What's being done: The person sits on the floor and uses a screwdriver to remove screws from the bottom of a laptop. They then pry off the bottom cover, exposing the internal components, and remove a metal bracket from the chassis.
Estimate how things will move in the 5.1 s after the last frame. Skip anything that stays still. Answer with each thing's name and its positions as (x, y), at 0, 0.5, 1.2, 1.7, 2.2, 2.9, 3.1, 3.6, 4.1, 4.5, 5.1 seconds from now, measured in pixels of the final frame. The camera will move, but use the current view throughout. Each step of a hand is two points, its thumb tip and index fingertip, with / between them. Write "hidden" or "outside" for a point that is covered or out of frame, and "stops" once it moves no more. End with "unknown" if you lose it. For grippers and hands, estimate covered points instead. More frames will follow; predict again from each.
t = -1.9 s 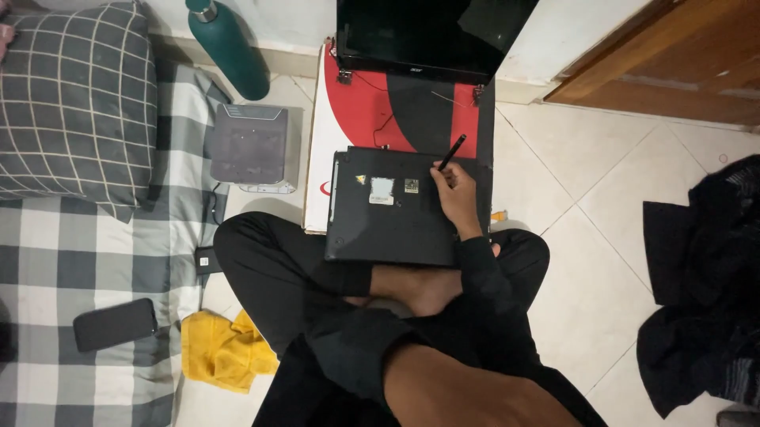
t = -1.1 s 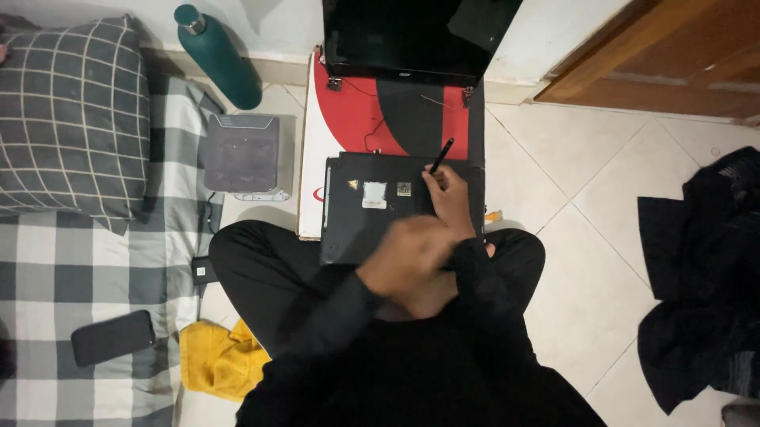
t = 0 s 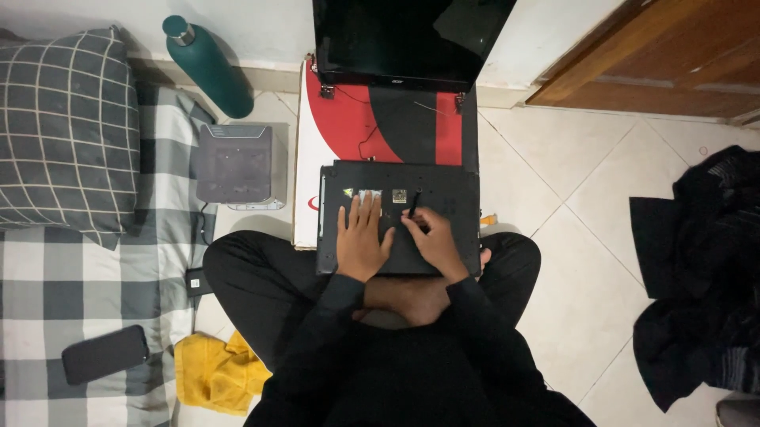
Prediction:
black screwdriver: (413, 206) (400, 217) (390, 224) (387, 243) (389, 255) (405, 261) (400, 250) (354, 240) (345, 240) (345, 245) (343, 247)
left hand: (392, 227)/(379, 197) (388, 228)/(379, 197) (387, 239)/(388, 221) (391, 258)/(385, 243) (385, 264)/(384, 253) (371, 267)/(376, 249) (356, 276)/(355, 256) (343, 275)/(336, 256) stops
right hand: (404, 216)/(403, 212) (400, 222)/(397, 218) (386, 234)/(386, 226) (384, 253)/(383, 243) (381, 265)/(378, 256) (388, 267)/(384, 264) (387, 262)/(384, 258) (336, 247)/(332, 248) (332, 247)/(328, 251) stops

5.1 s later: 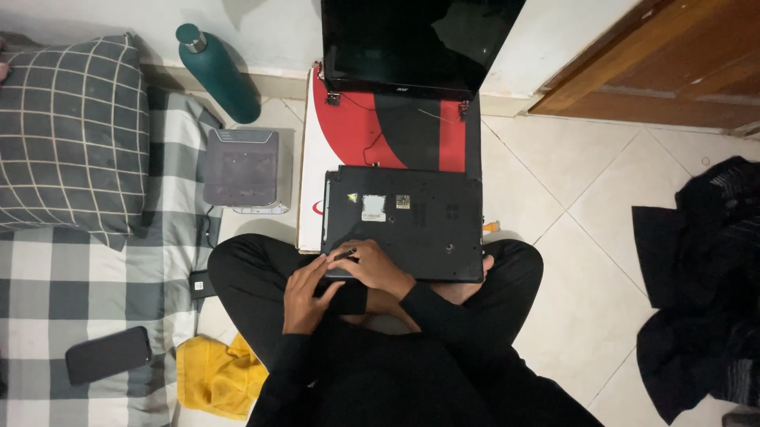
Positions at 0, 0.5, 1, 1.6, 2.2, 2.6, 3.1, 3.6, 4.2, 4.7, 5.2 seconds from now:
black screwdriver: (343, 255) (339, 260) (338, 257) (339, 258) (332, 255) (331, 256) (320, 260) (317, 255) (323, 257) (307, 243) (306, 180)
left hand: (344, 282)/(331, 263) (340, 284)/(324, 265) (332, 260)/(331, 250) (333, 264)/(340, 243) (333, 259)/(335, 248) (335, 260)/(335, 251) (334, 259)/(328, 257) (329, 253)/(324, 255) (336, 259)/(328, 267) (319, 242)/(315, 238) (319, 186)/(316, 168)
right hand: (330, 260)/(325, 263) (325, 263)/(326, 263) (330, 261)/(337, 267) (332, 262)/(340, 270) (328, 260)/(338, 269) (328, 260)/(334, 265) (330, 259)/(330, 262) (330, 262)/(327, 262) (329, 261)/(336, 270) (329, 260)/(327, 245) (331, 256)/(326, 250)

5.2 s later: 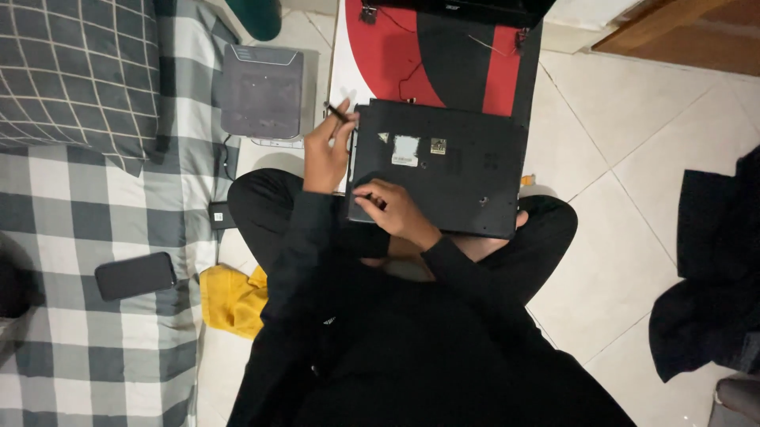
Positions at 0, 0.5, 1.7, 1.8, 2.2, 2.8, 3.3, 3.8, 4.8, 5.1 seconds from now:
black screwdriver: (337, 114) (360, 81) (378, 84) (385, 82) (385, 81) (385, 85) (366, 101) (369, 92) (420, 96) (444, 126)
left hand: (352, 122)/(349, 101) (365, 91)/(373, 78) (376, 116)/(368, 94) (381, 124)/(368, 94) (370, 127)/(371, 96) (355, 117)/(366, 95) (368, 116)/(371, 108) (369, 115)/(370, 111) (375, 116)/(373, 107) (362, 169)/(358, 149)
right hand: (359, 200)/(354, 193) (377, 181)/(373, 176) (368, 94)/(370, 85) (372, 93)/(375, 85) (375, 93)/(376, 85) (379, 96)/(374, 87) (366, 103)/(359, 100) (364, 103)/(360, 98) (405, 104)/(408, 99) (515, 205)/(513, 203)

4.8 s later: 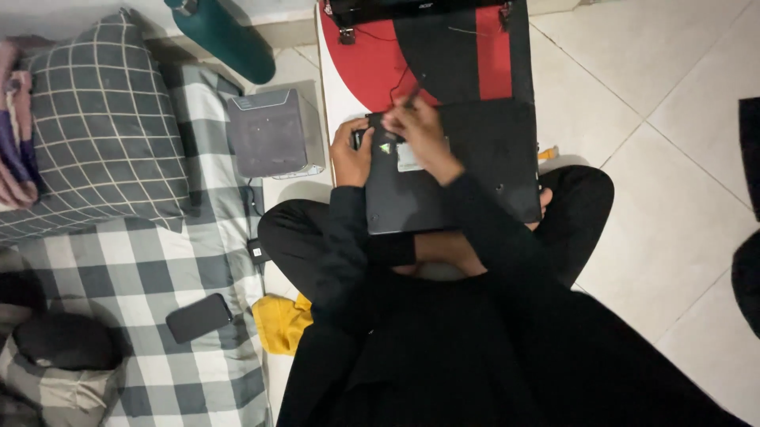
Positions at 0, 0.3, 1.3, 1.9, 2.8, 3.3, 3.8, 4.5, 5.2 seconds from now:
black screwdriver: (410, 100) (440, 123) (542, 202) (541, 201) (547, 212) (549, 223) (549, 226) (545, 224) (549, 216)
black laptop base with stickers: (448, 166) (444, 168) (441, 166) (440, 164) (434, 170) (430, 172) (426, 186) (435, 182) (442, 165)
left hand: (371, 130)/(366, 122) (368, 185)/(359, 167) (379, 241)/(359, 196) (376, 243)/(357, 197) (380, 240)/(359, 196) (407, 231)/(376, 187) (392, 241)/(355, 206) (395, 229)/(358, 201) (394, 235)/(369, 197)
right hand: (397, 112)/(399, 106) (534, 185)/(531, 183) (512, 225)/(536, 174) (514, 225)/(534, 173) (517, 229)/(530, 207) (518, 238)/(528, 202) (519, 243)/(532, 208) (517, 236)/(534, 197) (524, 222)/(540, 228)

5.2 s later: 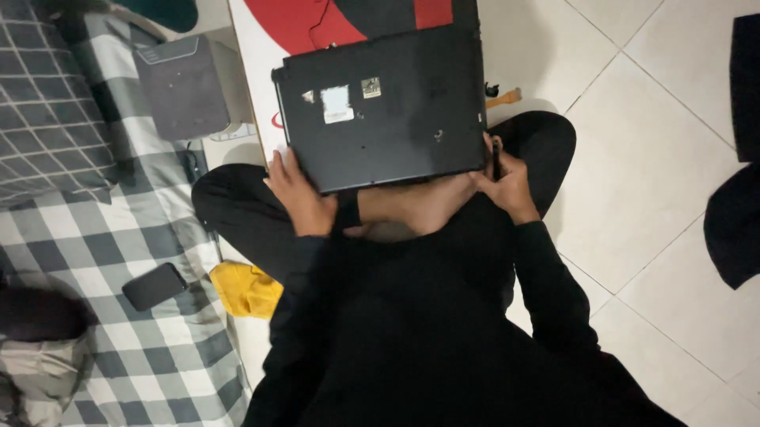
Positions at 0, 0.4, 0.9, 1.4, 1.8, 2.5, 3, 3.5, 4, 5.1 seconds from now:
black screwdriver: (495, 160) (500, 164) (512, 172) (505, 164) (497, 159) (497, 161) (498, 157) (500, 160) (508, 157) (431, 180)
black laptop base with stickers: (384, 109) (382, 113) (381, 112) (380, 108) (378, 109) (376, 109) (374, 107) (378, 110) (378, 110) (344, 125)
left hand: (335, 189)/(297, 148) (467, 177)/(479, 133) (468, 167)/(498, 126) (475, 173)/(486, 148) (469, 173)/(497, 128) (496, 173)/(501, 125) (478, 163)/(488, 135) (328, 195)/(288, 165) (318, 194)/(287, 150) (316, 213)/(290, 165)
right hand: (469, 168)/(485, 174) (477, 172)/(482, 154) (479, 168)/(489, 181) (477, 164)/(487, 168) (476, 166)/(484, 160) (462, 169)/(482, 155) (463, 165)/(483, 146) (472, 168)/(488, 139) (484, 164)/(495, 142) (418, 175)/(416, 171)

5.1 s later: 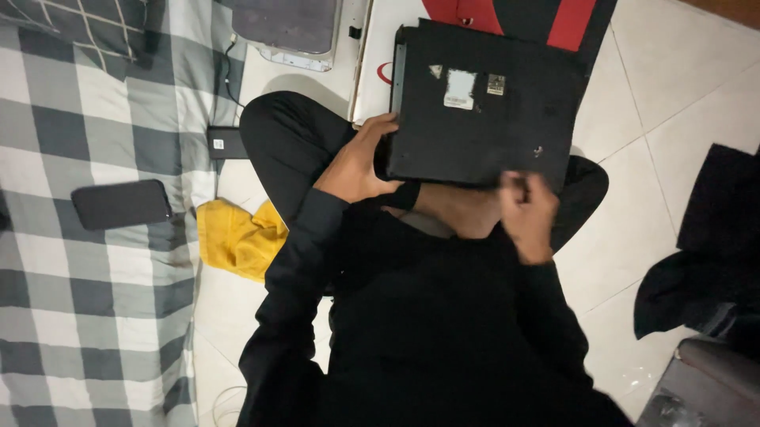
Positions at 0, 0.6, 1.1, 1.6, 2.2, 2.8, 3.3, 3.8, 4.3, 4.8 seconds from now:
black screwdriver: (524, 190) (390, 147) (383, 149) (387, 144) (384, 144) (386, 144) (385, 144) (384, 143) (379, 154) (379, 165)
left hand: (407, 183)/(400, 123) (402, 179)/(388, 123) (404, 183)/(389, 124) (399, 173)/(388, 125) (378, 162)/(380, 157) (373, 161)/(384, 154) (374, 160)/(386, 156) (381, 174)/(393, 158) (382, 176)/(393, 157) (384, 176)/(390, 168)
right hand: (510, 181)/(511, 176) (395, 180)/(393, 120) (397, 181)/(388, 122) (402, 185)/(393, 123) (401, 181)/(395, 125) (395, 183)/(392, 123) (396, 185)/(391, 126) (394, 173)/(391, 130) (400, 184)/(388, 149) (398, 187)/(387, 160)

